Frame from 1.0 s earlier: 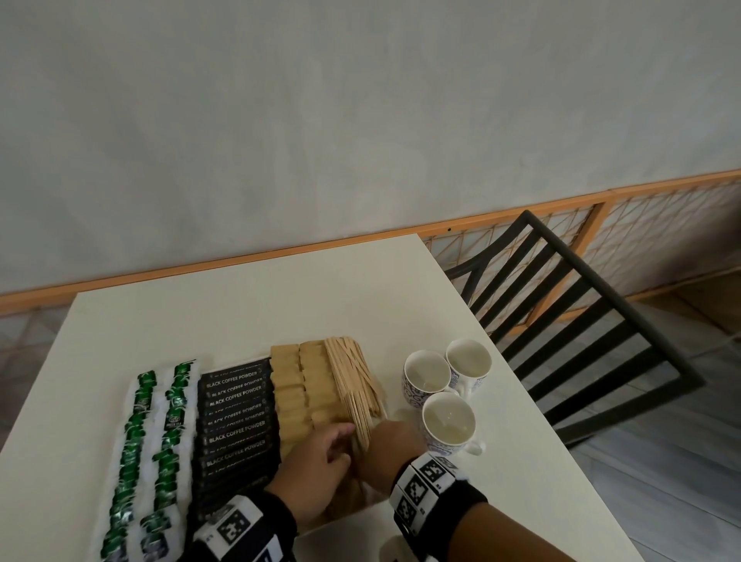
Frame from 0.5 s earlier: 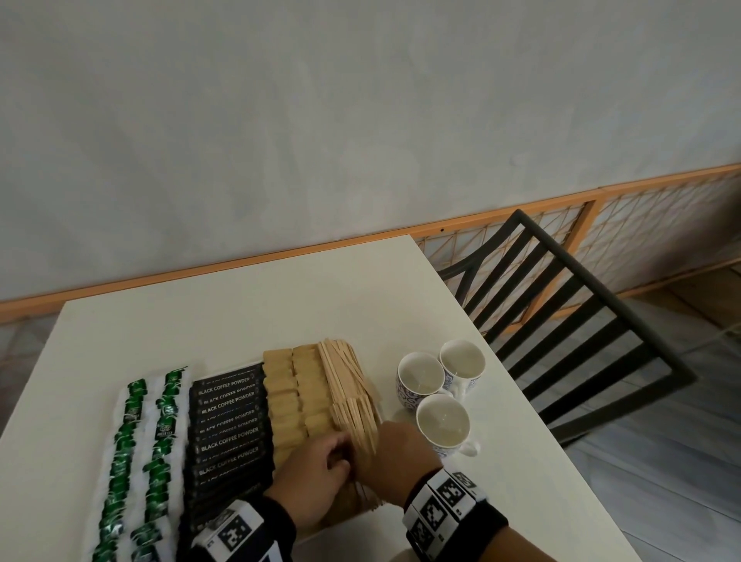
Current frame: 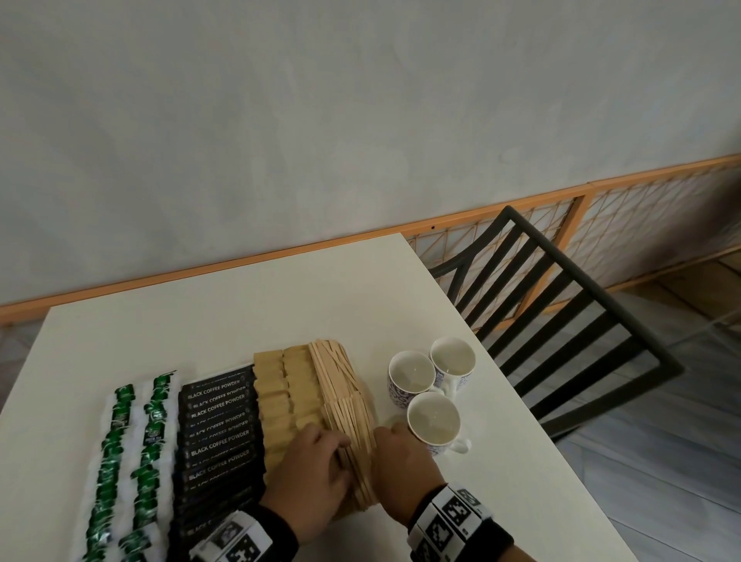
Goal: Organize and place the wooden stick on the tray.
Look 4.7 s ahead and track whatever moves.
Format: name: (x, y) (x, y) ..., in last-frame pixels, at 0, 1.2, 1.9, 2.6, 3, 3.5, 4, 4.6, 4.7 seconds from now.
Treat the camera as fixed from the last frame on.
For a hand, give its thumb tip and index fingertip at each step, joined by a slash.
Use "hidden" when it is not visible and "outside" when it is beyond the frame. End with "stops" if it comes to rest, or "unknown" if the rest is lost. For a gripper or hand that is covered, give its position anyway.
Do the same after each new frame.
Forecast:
bundle of wooden stir sticks: (358, 446) (357, 447) (358, 443) (360, 441) (354, 439) (340, 436) (341, 431) (338, 434) (337, 435)
left hand: (355, 463)/(358, 431) (376, 534)/(352, 480) (381, 515)/(358, 456) (379, 527)/(356, 453) (360, 443)/(344, 379) (332, 367)/(364, 351) (347, 374)/(367, 382) (345, 375)/(363, 381) (339, 369)/(367, 369)
right hand: (376, 456)/(374, 453) (378, 450)/(360, 418) (377, 478)/(361, 427) (376, 461)/(361, 414) (365, 442)/(361, 406) (346, 417)/(354, 393) (360, 427)/(350, 401) (352, 422)/(355, 387) (349, 424)/(353, 391)

